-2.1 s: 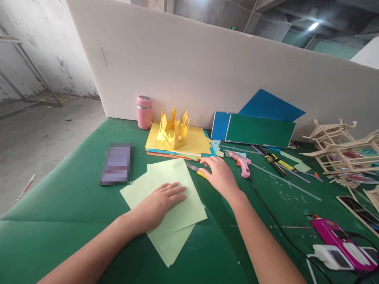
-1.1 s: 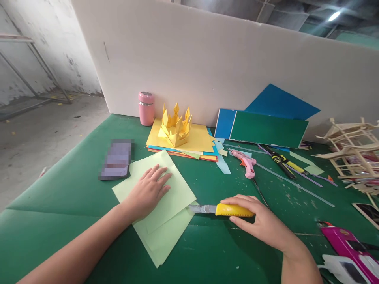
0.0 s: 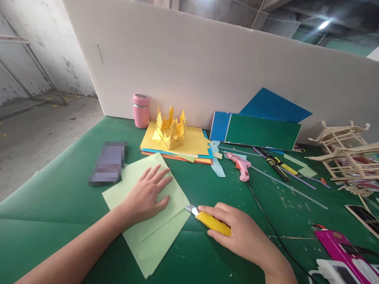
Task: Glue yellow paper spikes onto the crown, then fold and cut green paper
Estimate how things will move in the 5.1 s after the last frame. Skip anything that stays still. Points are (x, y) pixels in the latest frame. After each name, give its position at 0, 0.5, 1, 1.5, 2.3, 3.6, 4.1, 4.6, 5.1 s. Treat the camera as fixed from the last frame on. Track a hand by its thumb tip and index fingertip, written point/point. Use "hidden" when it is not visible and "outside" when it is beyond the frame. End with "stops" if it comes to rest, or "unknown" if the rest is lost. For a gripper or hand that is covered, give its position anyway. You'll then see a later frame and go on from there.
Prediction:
yellow utility knife: (210, 221) (207, 228) (212, 227) (225, 225) (207, 230) (204, 205) (196, 194) stops
light green paper sheet: (153, 195) (153, 195) (153, 195) (153, 195) (153, 195) (153, 195) (153, 195) (156, 207) (156, 208)
left hand: (168, 195)/(173, 180) (175, 195)/(174, 179) (175, 197)/(176, 177) (176, 195)/(175, 176) (173, 190)/(175, 175) (175, 196)/(176, 176) (175, 196)/(176, 175) (175, 198)/(179, 181) (170, 189)/(172, 174)
right hand: (212, 229)/(198, 208) (207, 235)/(192, 213) (213, 231)/(197, 213) (224, 229)/(208, 212) (210, 235)/(193, 219) (204, 209)/(194, 199) (197, 197)/(188, 189) stops

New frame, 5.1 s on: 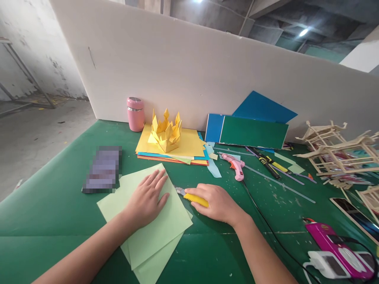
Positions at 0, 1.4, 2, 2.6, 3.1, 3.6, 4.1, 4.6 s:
yellow utility knife: (194, 198) (185, 177) (189, 178) (193, 180) stops
light green paper sheet: (154, 213) (153, 210) (163, 203) (191, 151) (190, 145) stops
light green paper sheet: hidden hidden (152, 216) (152, 216) (152, 216) (152, 216) (154, 213) (164, 195)
left hand: (168, 193)/(169, 177) (163, 191)/(152, 168) (145, 178)/(142, 160) (154, 197)/(148, 171) (154, 196)/(149, 171) (144, 178)/(148, 167) (137, 176)/(134, 168) (139, 179)/(133, 170)
right hand: (194, 201)/(184, 193) (185, 182)/(181, 172) (190, 180)/(187, 182) (198, 141)/(200, 137) (197, 139)/(199, 135) (186, 185)/(172, 180) (189, 196)/(185, 186) (196, 189)/(206, 176)

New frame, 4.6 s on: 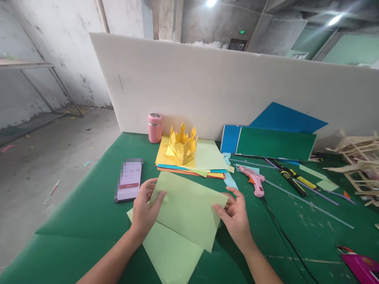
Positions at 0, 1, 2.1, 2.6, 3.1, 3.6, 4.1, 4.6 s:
light green paper sheet: (186, 207) (187, 220) (188, 221) (190, 221) (191, 219) (191, 219) (190, 218) (191, 216)
left hand: (163, 191)/(157, 181) (181, 204)/(174, 188) (183, 202)/(180, 201) (185, 203)/(184, 208) (184, 202)/(185, 206) (184, 203)/(184, 209) (184, 202)/(182, 200) (181, 205)/(181, 204)
right hand: (216, 204)/(225, 190) (209, 224)/(199, 226) (190, 206)/(186, 199) (192, 209)/(189, 197) (195, 203)/(190, 199) (193, 203)/(190, 199) (194, 202)/(189, 199) (196, 201)/(192, 197)

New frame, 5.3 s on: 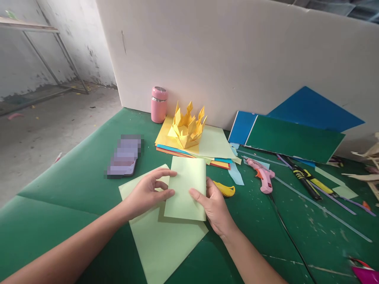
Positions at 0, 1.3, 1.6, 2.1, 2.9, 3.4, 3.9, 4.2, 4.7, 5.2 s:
light green paper sheet: (186, 189) (167, 191) (166, 191) (166, 190) (167, 191) (167, 190) (168, 190) (165, 192) stops
left hand: (176, 189)/(177, 177) (153, 191)/(160, 181) (153, 192)/(161, 182) (151, 192)/(161, 181) (151, 192)/(159, 181) (152, 192)/(158, 179) (152, 192)/(159, 179) (150, 193)/(157, 182) stops
right hand: (191, 188)/(195, 179) (180, 211)/(184, 195) (184, 215)/(186, 203) (171, 203)/(176, 197) (188, 196)/(178, 201) (181, 191)/(183, 200) (180, 220)/(181, 198) (182, 201)/(180, 196) (179, 190)/(179, 182) (179, 187)/(180, 166)

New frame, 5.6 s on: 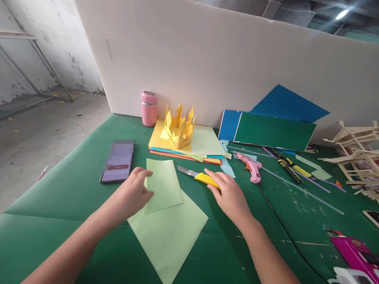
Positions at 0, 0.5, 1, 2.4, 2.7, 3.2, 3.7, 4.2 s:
yellow utility knife: (204, 179) (212, 196) (214, 194) (209, 198) (209, 199) (219, 190) stops
light green paper sheet: (163, 185) (157, 167) (159, 167) (157, 178) (156, 178) (160, 185) stops
left hand: (150, 189)/(152, 176) (153, 171)/(143, 161) (155, 171)/(144, 161) (175, 185)/(181, 177) (168, 183)/(177, 177) (175, 192)/(179, 181) (165, 205)/(175, 185) (163, 210)/(176, 191)
right hand: (211, 184)/(203, 170) (216, 201)/(202, 187) (216, 199)/(204, 185) (212, 204)/(197, 192) (211, 204)/(196, 192) (227, 193)/(212, 183) (181, 213)/(168, 211) (181, 214)/(167, 213)

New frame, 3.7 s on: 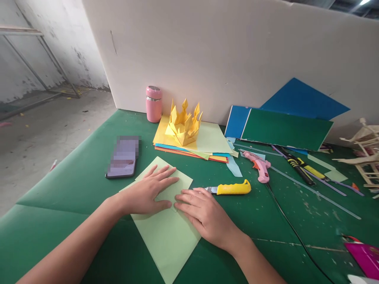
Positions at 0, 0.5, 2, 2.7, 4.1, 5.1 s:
left hand: (169, 202)/(180, 181) (167, 206)/(180, 188) (173, 205)/(175, 172) (172, 205)/(175, 175) (172, 204)/(174, 178) (178, 214)/(175, 182)
right hand: (185, 209)/(172, 207) (186, 211)/(171, 209) (192, 175)/(177, 175) (198, 180)/(182, 178) (165, 163)/(155, 159) (218, 194)/(209, 185)

